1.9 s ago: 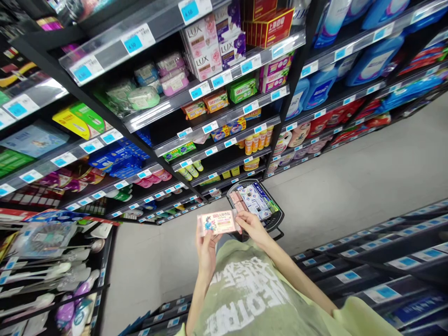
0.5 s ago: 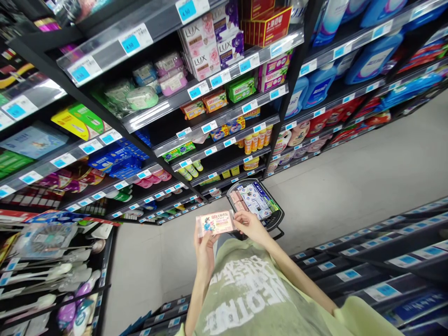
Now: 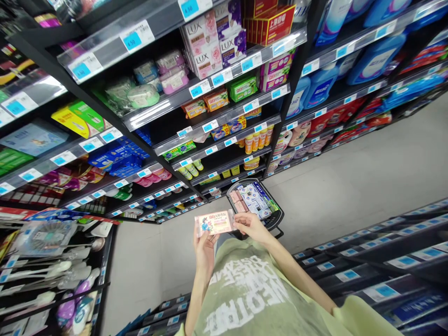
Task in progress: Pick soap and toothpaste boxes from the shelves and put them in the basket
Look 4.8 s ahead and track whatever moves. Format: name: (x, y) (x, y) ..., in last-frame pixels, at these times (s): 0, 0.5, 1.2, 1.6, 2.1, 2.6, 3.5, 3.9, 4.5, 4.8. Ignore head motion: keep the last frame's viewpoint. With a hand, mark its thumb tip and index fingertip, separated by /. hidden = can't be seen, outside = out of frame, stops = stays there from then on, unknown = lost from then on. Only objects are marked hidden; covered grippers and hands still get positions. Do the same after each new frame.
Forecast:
pink wrapped soap bar: (214, 223) (214, 223) (222, 221) (223, 225) (221, 226) (219, 226) (225, 224) (227, 223) stops
left hand: (208, 229)/(198, 218) (207, 229)/(201, 218) (216, 227)/(206, 214) (207, 223)/(209, 216) (202, 223)/(203, 217) (201, 222)/(200, 217) (206, 223)/(208, 218) (211, 225)/(211, 217) (219, 227)/(211, 215) (218, 226)/(211, 215)
right hand: (232, 225)/(233, 220) (234, 224)/(233, 219) (239, 211)/(238, 221) (239, 216)/(244, 228) (239, 216)/(238, 226) (239, 216)/(243, 227) (242, 213)/(239, 222) (243, 210)/(240, 220) (244, 210)/(245, 222) (246, 210)/(247, 222)

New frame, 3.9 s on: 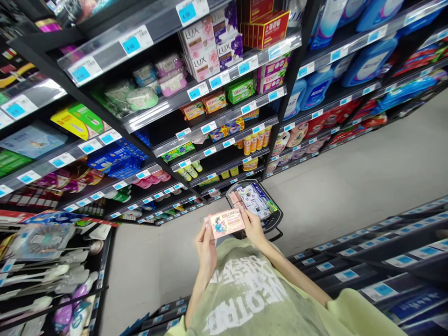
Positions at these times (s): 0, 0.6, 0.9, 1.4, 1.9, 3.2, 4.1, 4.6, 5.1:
right hand: (242, 211)/(239, 221) (243, 210)/(244, 222) (244, 211)/(245, 223) (243, 211)/(243, 222) (242, 211)/(242, 222) (242, 210)/(241, 221) (243, 211)/(243, 223) (237, 218)/(244, 229) (239, 216)/(246, 227)

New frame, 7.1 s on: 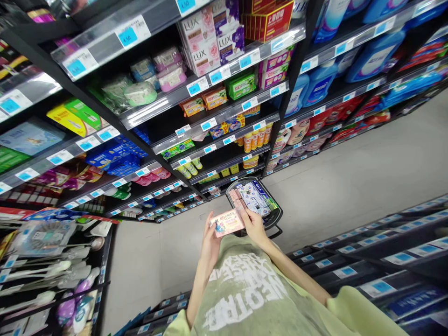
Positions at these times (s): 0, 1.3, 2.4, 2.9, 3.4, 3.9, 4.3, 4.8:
pink wrapped soap bar: (227, 223) (227, 224) (240, 225) (242, 238) (236, 227) (232, 219) stops
left hand: (216, 222)/(212, 212) (214, 222)/(215, 219) (228, 229)/(221, 214) (228, 224)/(231, 227) (219, 217)/(221, 223) (217, 217)/(218, 220) (225, 216)/(227, 217) (222, 218)/(223, 217)
right hand: (241, 210)/(247, 222) (240, 210)/(243, 221) (238, 223)/(233, 214) (233, 217)/(227, 242) (240, 209)/(226, 221) (237, 215)/(234, 214) (237, 216)/(237, 218) (235, 219)/(237, 214)

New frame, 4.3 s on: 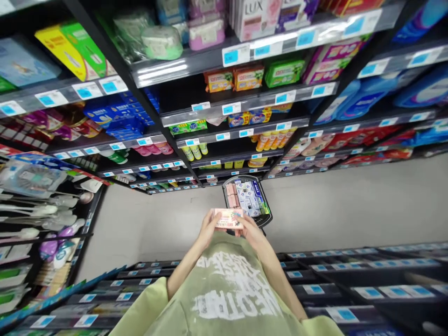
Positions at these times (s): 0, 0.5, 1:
pink wrapped soap bar: (228, 219) (227, 220) (233, 210)
left hand: (222, 213)/(222, 212) (218, 214)/(219, 211) (223, 201)/(226, 198)
right hand: (234, 216)/(232, 217) (230, 217)/(233, 212) (235, 221)/(238, 202)

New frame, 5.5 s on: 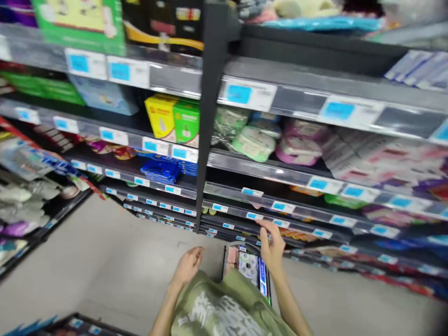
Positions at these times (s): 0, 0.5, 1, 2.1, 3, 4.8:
left hand: (201, 255)/(205, 252) (212, 290)/(213, 294) (204, 319)/(201, 323) (211, 299)/(211, 301) (226, 288)/(227, 292) unknown
right hand: (261, 229)/(255, 224) (256, 278)/(250, 272) (253, 326)/(249, 321) unknown

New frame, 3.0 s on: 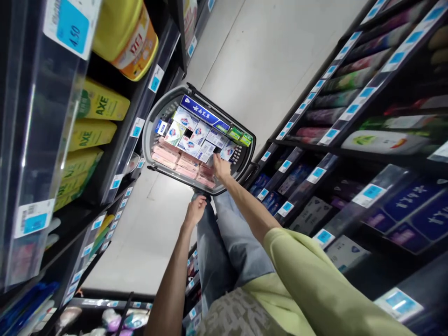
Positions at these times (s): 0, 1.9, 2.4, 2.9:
right hand: (212, 166)/(213, 157) outside unknown

